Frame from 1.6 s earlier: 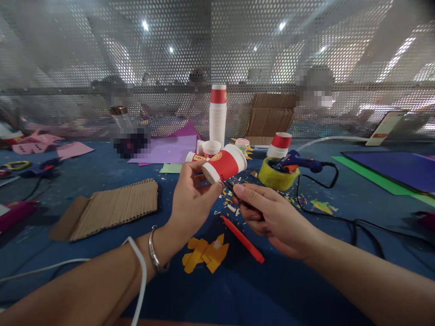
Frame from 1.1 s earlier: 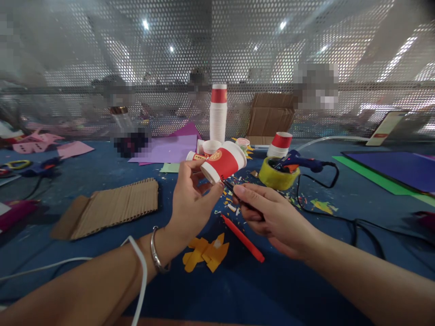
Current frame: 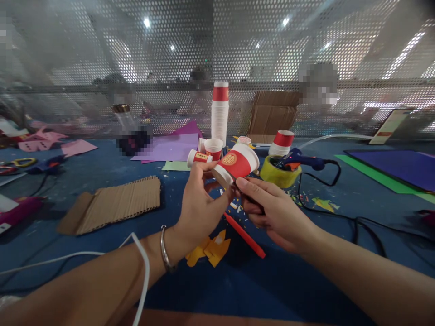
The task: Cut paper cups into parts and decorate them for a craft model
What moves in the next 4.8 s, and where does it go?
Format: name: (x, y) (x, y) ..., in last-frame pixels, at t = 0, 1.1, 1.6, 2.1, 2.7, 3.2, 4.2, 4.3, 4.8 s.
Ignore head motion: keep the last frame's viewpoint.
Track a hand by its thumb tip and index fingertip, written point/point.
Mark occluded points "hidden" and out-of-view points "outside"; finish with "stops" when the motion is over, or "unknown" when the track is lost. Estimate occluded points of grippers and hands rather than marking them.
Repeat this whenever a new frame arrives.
left hand: (237, 191)/(219, 169) (236, 186)/(224, 170) (238, 188)/(224, 171) (234, 192)/(225, 166) (233, 179)/(224, 169) (232, 185)/(222, 166) (231, 180)/(222, 170) stops

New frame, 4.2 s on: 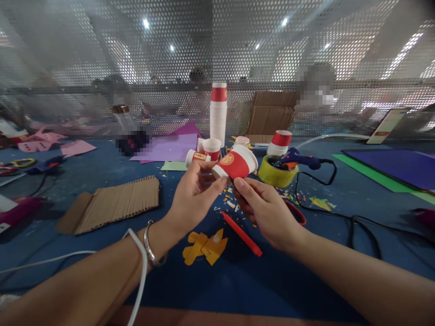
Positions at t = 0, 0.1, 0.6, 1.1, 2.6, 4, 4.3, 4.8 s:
left hand: (228, 179)/(219, 169) (227, 178)/(219, 172) (227, 178)/(218, 170) (232, 185)/(221, 171) (231, 189)/(222, 171) (230, 178)/(219, 171) (230, 179)/(220, 169) (232, 182)/(221, 171)

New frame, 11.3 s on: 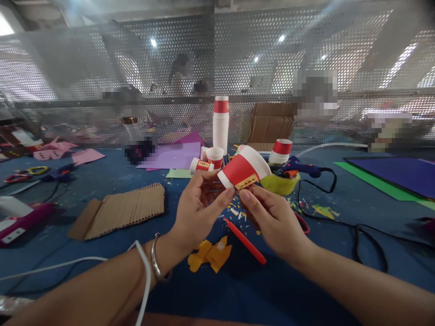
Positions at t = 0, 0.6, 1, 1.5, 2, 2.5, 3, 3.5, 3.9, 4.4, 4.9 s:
left hand: (236, 191)/(226, 177) (238, 198)/(227, 180) (238, 201)/(227, 181) (234, 193)/(223, 183) (233, 198)/(224, 182) (235, 200)/(224, 182) (233, 191)/(220, 181) (234, 193)/(218, 187) (233, 197)/(221, 186) (234, 202)/(224, 185) (236, 193)/(224, 180)

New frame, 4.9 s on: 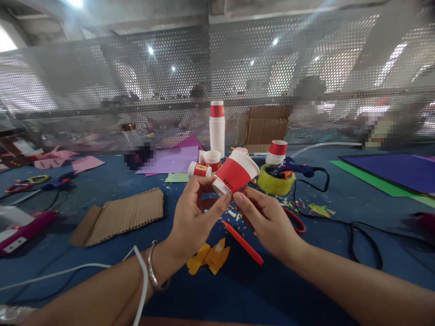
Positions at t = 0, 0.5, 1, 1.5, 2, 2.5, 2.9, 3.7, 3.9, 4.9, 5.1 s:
left hand: (231, 195)/(219, 183) (231, 196)/(219, 186) (231, 200)/(220, 183) (223, 188)/(219, 179) (227, 194)/(221, 184) (228, 192)/(222, 185) (228, 196)/(221, 183) (232, 200)/(221, 185) (232, 199)/(217, 184) stops

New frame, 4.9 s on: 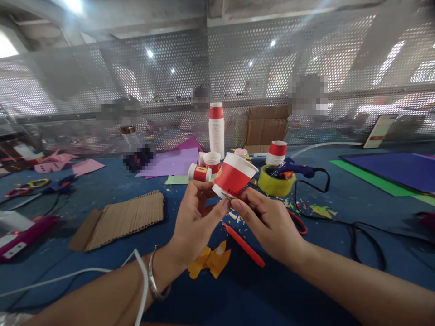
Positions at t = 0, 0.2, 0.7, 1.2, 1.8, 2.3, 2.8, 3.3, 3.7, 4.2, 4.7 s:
red and white paper cup: (235, 177) (233, 177) (234, 177) (234, 177) (234, 178) (235, 175) (232, 189) stops
white paper cup base: hidden hidden hidden hidden hidden hidden (214, 192) (221, 195) (228, 212) (229, 231) (220, 203)
slim dark craft knife: hidden hidden hidden hidden hidden hidden (237, 192) (243, 204) (241, 207) (246, 192) (256, 181)
left hand: (230, 200)/(217, 190) (230, 200)/(217, 191) (231, 200)/(217, 191) (230, 200)/(217, 191) (232, 202)/(222, 194) (228, 198)/(217, 189) (218, 188)/(207, 180) (229, 203)/(222, 190) (228, 208)/(230, 205) (238, 213)/(231, 219) (223, 187)/(217, 197)
right hand: (233, 200)/(240, 215) (232, 201)/(240, 216) (233, 201)/(242, 218) (233, 200)/(244, 218) (233, 201)/(242, 217) (233, 197)/(245, 215) (230, 197)/(241, 208) (233, 206)/(229, 204) (235, 211)/(235, 216) (245, 197)/(248, 202) (247, 184)/(245, 184)

